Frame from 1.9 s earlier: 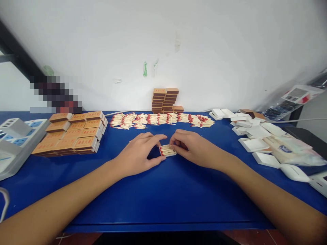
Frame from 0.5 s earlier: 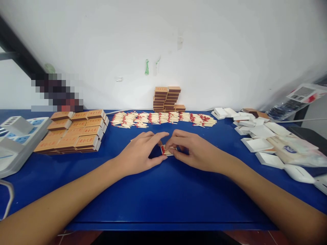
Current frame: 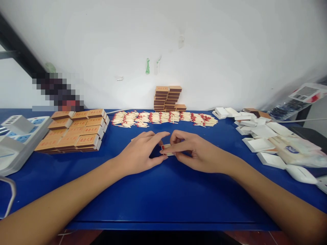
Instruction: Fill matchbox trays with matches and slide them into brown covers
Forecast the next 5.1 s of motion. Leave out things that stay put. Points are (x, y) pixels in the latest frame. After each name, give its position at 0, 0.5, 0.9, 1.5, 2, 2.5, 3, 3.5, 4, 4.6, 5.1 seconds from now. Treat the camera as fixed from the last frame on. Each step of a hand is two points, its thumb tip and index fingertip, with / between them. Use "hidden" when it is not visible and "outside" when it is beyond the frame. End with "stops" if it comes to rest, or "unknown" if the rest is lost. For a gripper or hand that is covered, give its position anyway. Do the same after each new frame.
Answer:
pinch of red-tipped matches: hidden hidden hidden hidden (196, 126) (194, 129) (170, 147) hidden hidden hidden hidden
left hand: (166, 157)/(170, 138) (166, 157)/(170, 136) (166, 157)/(171, 136) (165, 157)/(170, 143) (166, 157)/(170, 140) (166, 157)/(170, 139) (166, 158)/(171, 135) (166, 157)/(170, 135) (167, 157)/(170, 146) (165, 157)/(169, 138) (162, 153)/(166, 134)
right hand: (175, 152)/(162, 158) (178, 152)/(166, 158) (180, 148)/(168, 152) (202, 125)/(206, 129) (199, 127)/(200, 130) (194, 128)/(198, 130) (174, 144)/(177, 148) (176, 144)/(174, 147) (188, 129)/(188, 132) (202, 109)/(204, 114) (180, 106)/(186, 109)

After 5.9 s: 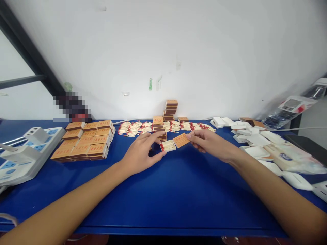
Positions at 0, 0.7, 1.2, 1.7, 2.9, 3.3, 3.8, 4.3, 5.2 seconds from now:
brown matchbox cover: (181, 140) (179, 140) (177, 139) (172, 149) (89, 129) stops
left hand: (164, 152)/(167, 133) (164, 148)/(164, 131) (167, 150)/(165, 131) (172, 159)/(171, 138) (91, 134)/(87, 127) (119, 133)/(115, 126) (152, 151)/(147, 146) (147, 148)/(146, 144) (161, 145)/(167, 120)
right hand: (183, 136)/(193, 144) (181, 137)/(191, 146) (180, 136)/(178, 136) (176, 145)/(163, 139) (181, 140)/(178, 139) (180, 144)/(179, 145) (234, 132)/(243, 134) (217, 122)/(217, 125) (178, 142)/(177, 137)

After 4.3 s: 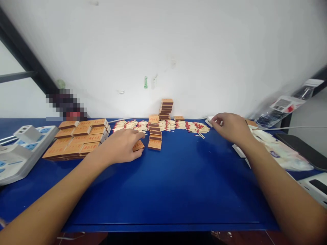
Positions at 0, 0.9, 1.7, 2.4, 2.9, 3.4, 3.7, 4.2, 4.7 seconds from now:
stack of brown matchbox covers: (155, 135) (156, 133) (158, 129) (160, 147) (160, 159) (120, 153) (118, 162) (116, 154) (116, 154)
white matchbox tray: hidden hidden hidden hidden hidden hidden (214, 122) (212, 120) (192, 126)
left hand: (141, 148)/(141, 143) (156, 145)/(162, 120) (158, 137)/(165, 116) (161, 156)/(168, 133) (166, 169)/(165, 160) (126, 158)/(124, 153) (136, 152)/(130, 142) (171, 159)/(168, 158) (169, 154)/(171, 141)
right hand: (211, 122)/(211, 125) (173, 142)/(171, 136) (176, 140)/(174, 138) (181, 136)/(180, 139) (182, 135)/(181, 139) (184, 134)/(183, 138) (216, 119)/(214, 121) (209, 120)/(216, 119) (196, 121)/(196, 131)

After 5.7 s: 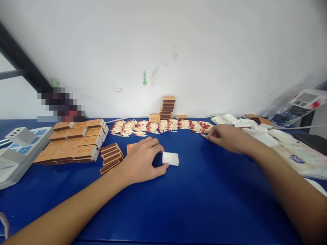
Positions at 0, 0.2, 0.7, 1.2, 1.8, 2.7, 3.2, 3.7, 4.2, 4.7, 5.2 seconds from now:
pinch of red-tipped matches: (205, 135) (202, 135) (174, 158) (175, 163) (175, 163) hidden hidden hidden hidden hidden hidden
pinch of red-tipped matches: hidden hidden hidden hidden (198, 133) (173, 157) hidden hidden hidden hidden hidden
right hand: (206, 137)/(213, 141) (200, 137)/(209, 140) (177, 157)/(181, 161) (198, 134)/(202, 137) (199, 134)/(201, 135) (178, 154)/(178, 158) (198, 131)/(197, 132) (196, 133)/(199, 137) (196, 135)/(199, 139) (200, 137)/(206, 140) (192, 137)/(197, 140)

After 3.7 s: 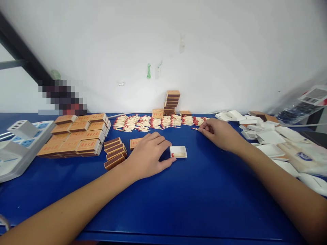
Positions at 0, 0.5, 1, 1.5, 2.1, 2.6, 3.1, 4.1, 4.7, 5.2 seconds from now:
pinch of red-tipped matches: (197, 129) (199, 131) (201, 132) (197, 133) (176, 153) hidden hidden hidden hidden hidden
pinch of red-tipped matches: hidden hidden hidden hidden hidden hidden hidden (200, 128) (199, 130) (191, 133)
right hand: (200, 129)/(202, 132) (200, 131)/(203, 135) (204, 132)/(210, 136) (197, 133)/(201, 136) (182, 149)/(183, 152) (183, 150)/(183, 154) (197, 131)/(198, 133) (202, 128)/(206, 131) (199, 130)/(203, 132) (193, 133)/(196, 137)

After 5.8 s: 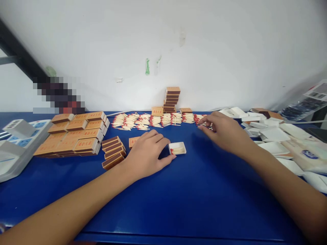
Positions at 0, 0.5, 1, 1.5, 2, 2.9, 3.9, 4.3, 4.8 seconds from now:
pinch of red-tipped matches: hidden (200, 125) (200, 126) (193, 128) hidden hidden hidden hidden hidden
pinch of red-tipped matches: hidden hidden hidden hidden hidden (176, 126) (181, 131) stops
right hand: (199, 127)/(198, 127) (201, 126)/(205, 127) (201, 126)/(204, 128) (194, 128)/(198, 132) (184, 139)/(183, 140) (182, 129)/(173, 129) (187, 128)/(188, 132) (184, 130)/(185, 132) (185, 131)/(186, 134)

